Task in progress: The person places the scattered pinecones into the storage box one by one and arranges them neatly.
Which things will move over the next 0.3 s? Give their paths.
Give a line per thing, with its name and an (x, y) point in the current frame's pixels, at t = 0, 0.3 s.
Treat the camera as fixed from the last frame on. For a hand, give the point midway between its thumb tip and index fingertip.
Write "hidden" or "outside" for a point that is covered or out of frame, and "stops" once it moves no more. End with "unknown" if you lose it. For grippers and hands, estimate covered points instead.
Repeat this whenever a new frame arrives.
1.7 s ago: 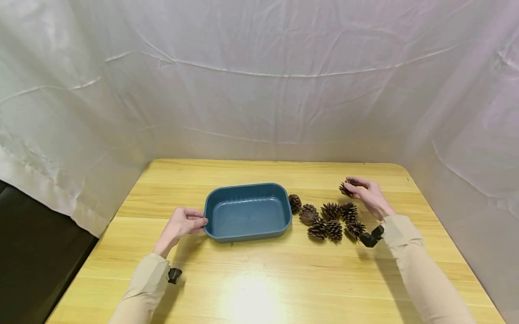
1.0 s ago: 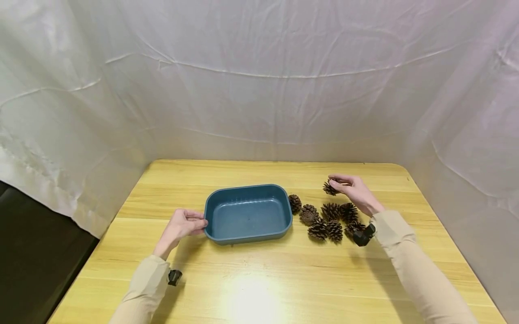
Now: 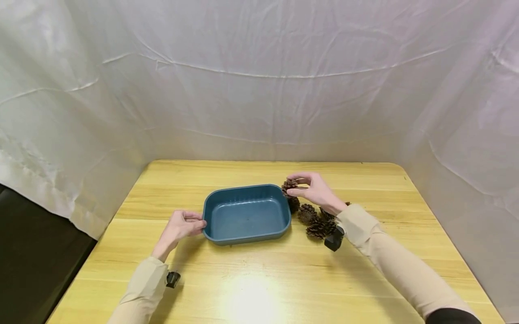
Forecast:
small brown pinecone: (289, 187) (277, 188)
right hand: (289, 185) (275, 188)

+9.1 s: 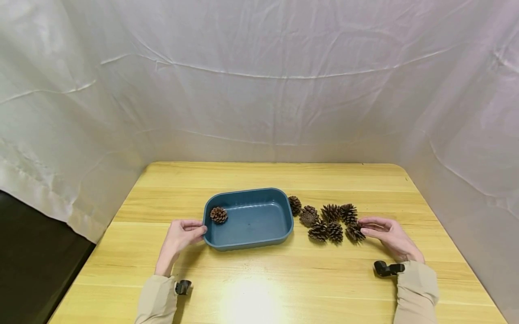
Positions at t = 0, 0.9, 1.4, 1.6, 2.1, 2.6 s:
open brown pinecone: (355, 232) (356, 228) (354, 223) (352, 220) (344, 215) (330, 208)
right hand: (363, 227) (364, 222) (362, 217) (360, 215) (351, 209) (337, 202)

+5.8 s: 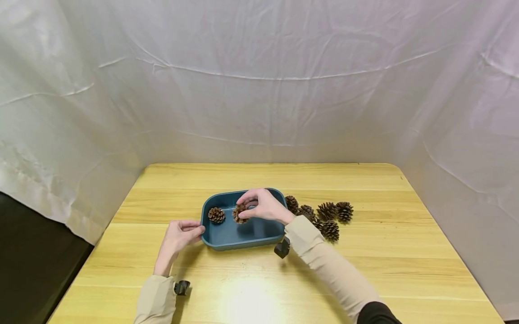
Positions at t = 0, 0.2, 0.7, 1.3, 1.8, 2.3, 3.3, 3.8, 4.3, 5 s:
open brown pinecone: (241, 214) (238, 215) (233, 219) (226, 227) (225, 231) stops
right hand: (239, 211) (237, 211) (231, 216) (225, 224) (223, 226) (222, 228) (223, 229) (224, 229) (226, 227) (233, 222)

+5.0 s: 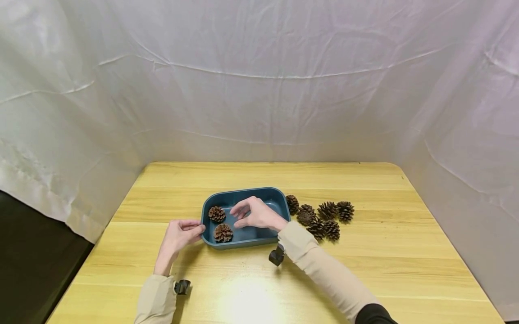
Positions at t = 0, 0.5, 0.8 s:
right hand: (233, 221) (240, 213) (248, 207)

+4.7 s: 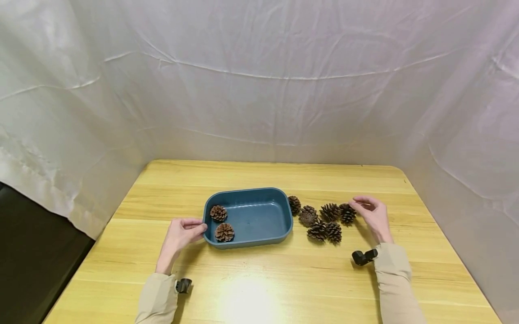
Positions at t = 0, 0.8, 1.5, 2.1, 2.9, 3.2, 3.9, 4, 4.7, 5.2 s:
dark brown pinecone: (347, 213) (347, 214) (347, 214) (347, 213) (349, 208) (349, 205) (350, 199) (349, 198) (339, 193) (327, 188)
right hand: (353, 201) (353, 209) (351, 214) (351, 213) (355, 207) (353, 206) (354, 198) (354, 197) (343, 189) (331, 182)

